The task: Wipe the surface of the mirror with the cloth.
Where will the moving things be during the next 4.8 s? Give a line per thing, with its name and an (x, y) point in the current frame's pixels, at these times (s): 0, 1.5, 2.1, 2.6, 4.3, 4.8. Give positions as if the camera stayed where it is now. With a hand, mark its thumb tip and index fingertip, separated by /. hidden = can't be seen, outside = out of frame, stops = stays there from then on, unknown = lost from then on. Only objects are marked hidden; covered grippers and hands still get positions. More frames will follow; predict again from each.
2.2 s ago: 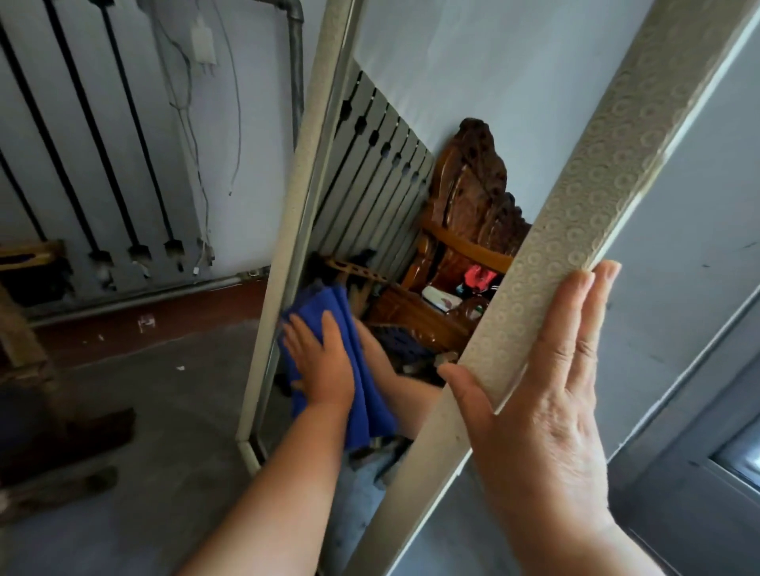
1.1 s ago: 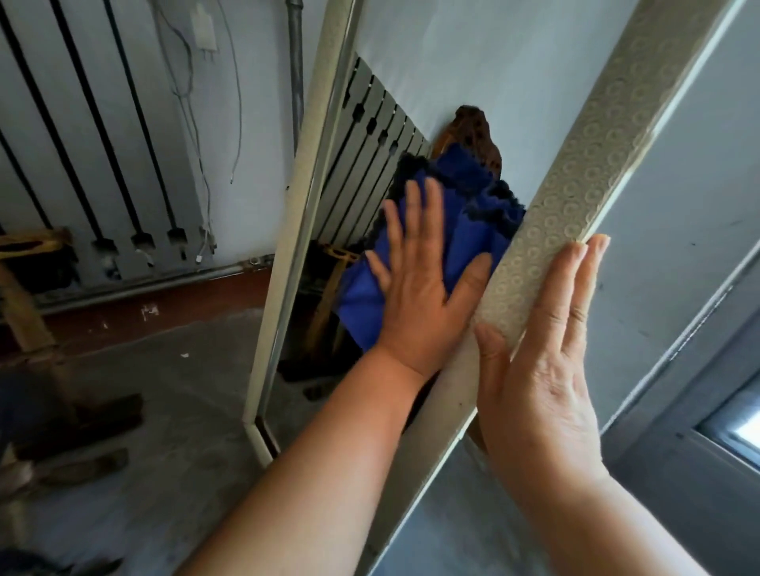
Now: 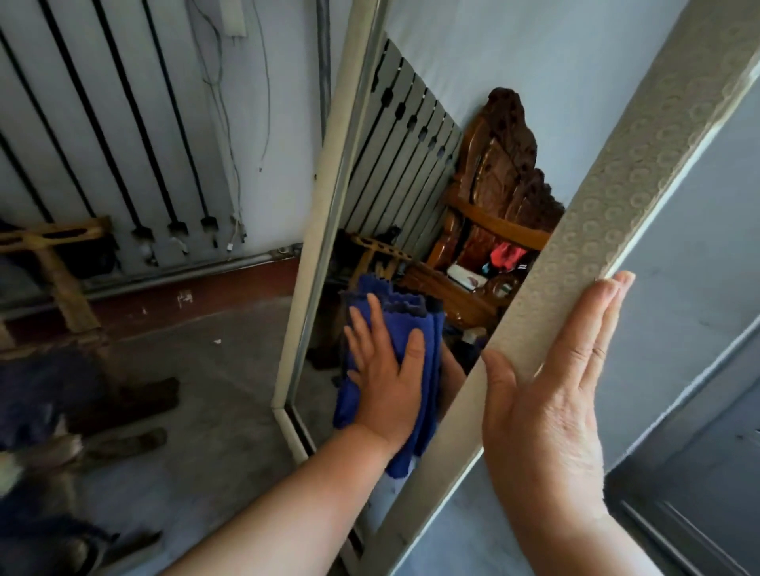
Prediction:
blue cloth: (394, 368) (357, 310) (358, 478) (447, 273) hidden (333, 423)
left hand: (416, 327)/(372, 293) (372, 278)/(337, 249) (330, 422)/(319, 441) (426, 244)/(415, 202) unknown
right hand: (485, 348)/(607, 280) (483, 345)/(590, 286) (494, 346)/(592, 292) (493, 350)/(579, 294) unknown

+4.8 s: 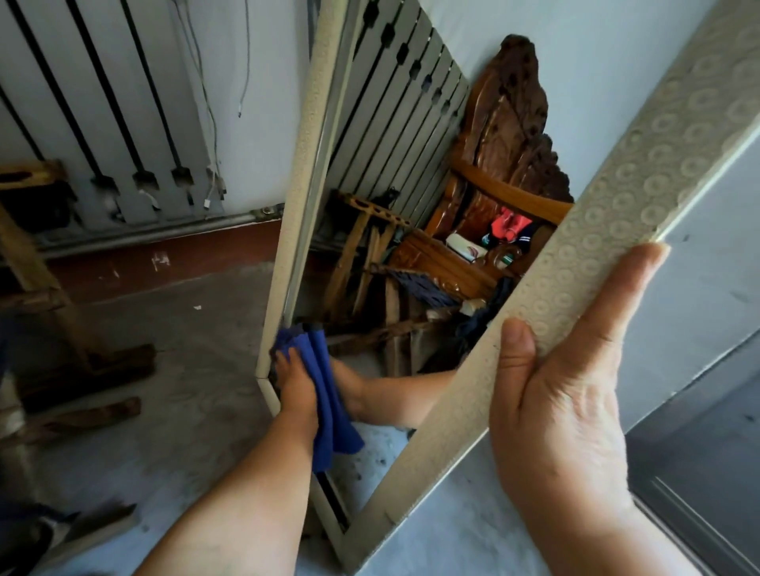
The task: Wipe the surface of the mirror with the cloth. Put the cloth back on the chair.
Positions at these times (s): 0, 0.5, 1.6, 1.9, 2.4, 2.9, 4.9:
blue cloth: (321, 394) (359, 423) outside (414, 234) outside (534, 16) hidden
left hand: (289, 347)/(287, 354) (328, 378)/(323, 386) outside (359, 161)/(340, 190) outside (360, 40)/(418, 19) unknown
right hand: (509, 319)/(650, 237) (526, 326)/(680, 255) (561, 324)/(615, 239) (581, 318)/(611, 241) (591, 328)/(608, 252) outside/(742, 202) unknown

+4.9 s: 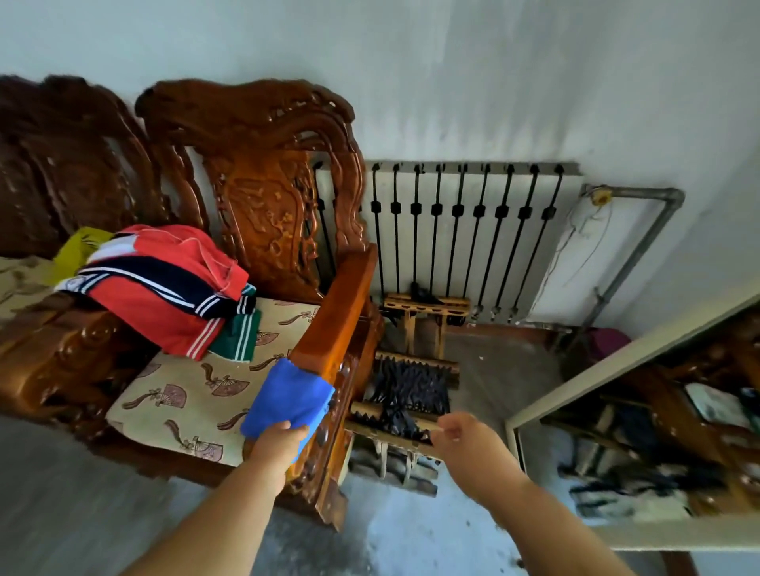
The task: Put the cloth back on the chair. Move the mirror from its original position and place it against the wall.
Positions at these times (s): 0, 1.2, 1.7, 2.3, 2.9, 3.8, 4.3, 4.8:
blue cloth: (289, 401) (304, 399) stops
tall white-framed mirror: (665, 439) (665, 439) outside outside (740, 185) (514, 190) (457, 188) (429, 194)
left hand: (304, 422)/(285, 425) outside outside unknown
right hand: (433, 428)/(433, 420) outside outside outside outside outside (750, 104)/(732, 121) (700, 82)/(678, 101)

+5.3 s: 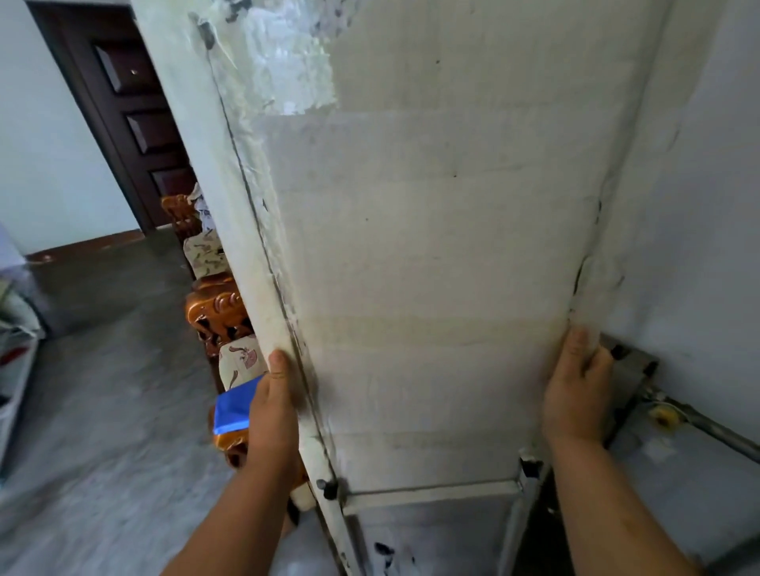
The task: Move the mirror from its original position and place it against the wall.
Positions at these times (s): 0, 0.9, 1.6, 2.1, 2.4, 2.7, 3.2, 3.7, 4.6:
tall white-framed mirror: (439, 327) (323, 346) outside outside outside outside outside outside outside
left hand: (274, 351)/(296, 355) (134, 414)/(176, 453) outside outside outside outside outside outside outside
right hand: (586, 331)/(572, 342) (470, 330)/(464, 347) (47, 357)/(84, 392) outside/(3, 332) outside outside outside outside/(2, 211) (22, 161)/(42, 180)

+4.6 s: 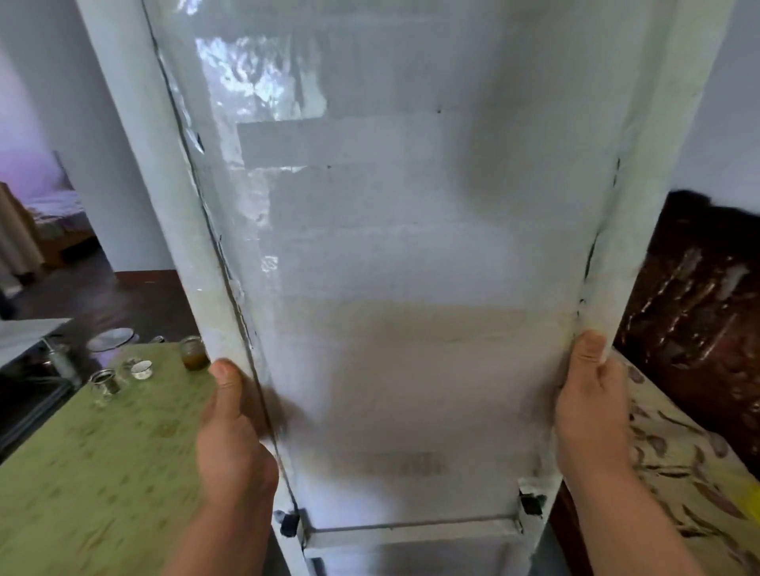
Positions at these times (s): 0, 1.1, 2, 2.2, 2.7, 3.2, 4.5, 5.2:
tall white-framed mirror: (413, 327) (407, 188) (400, 165) (393, 162) (384, 155) (370, 155) (338, 155) (340, 157)
left hand: (219, 359)/(257, 371) (337, 195)/(349, 206) (351, 174)/(360, 178) (349, 168)/(355, 178) (346, 160)/(350, 166) (338, 161)/(339, 165) (328, 160)/(328, 162) (348, 161)/(343, 165)
right hand: (600, 335)/(564, 366) (471, 185)/(466, 206) (441, 163)/(438, 174) (429, 158)/(429, 172) (417, 155)/(416, 167) (400, 152)/(398, 161) (353, 151)/(349, 161) (341, 153)/(338, 162)

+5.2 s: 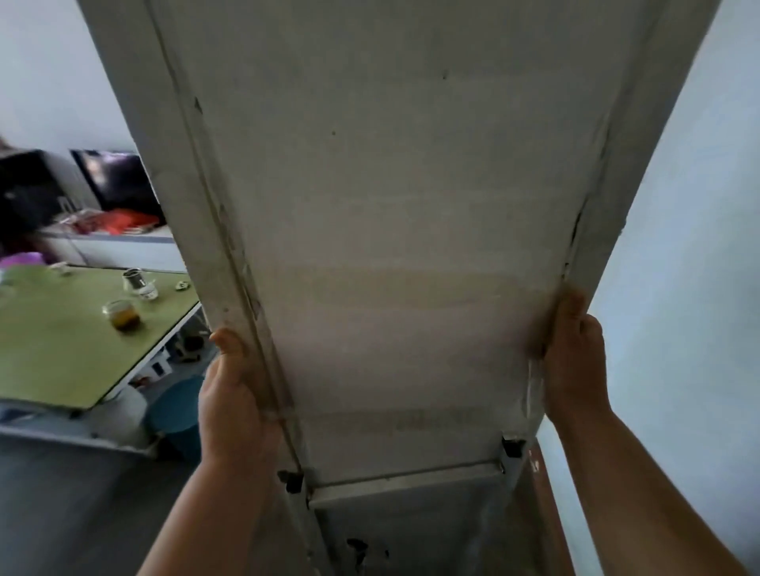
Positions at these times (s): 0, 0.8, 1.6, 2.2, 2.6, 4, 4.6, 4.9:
tall white-framed mirror: (404, 291) (384, 331) (368, 341) (358, 365) (362, 368) (480, 459) outside outside
left hand: (223, 328)/(262, 321) (204, 413)/(243, 390) (207, 498)/(241, 449) (215, 571)/(251, 500) (244, 533)/(238, 521) outside outside outside
right hand: (579, 290)/(546, 316) (529, 300)/(507, 325) (470, 276)/(467, 309) (446, 285)/(427, 315) (451, 286)/(427, 309) outside/(485, 420) outside outside

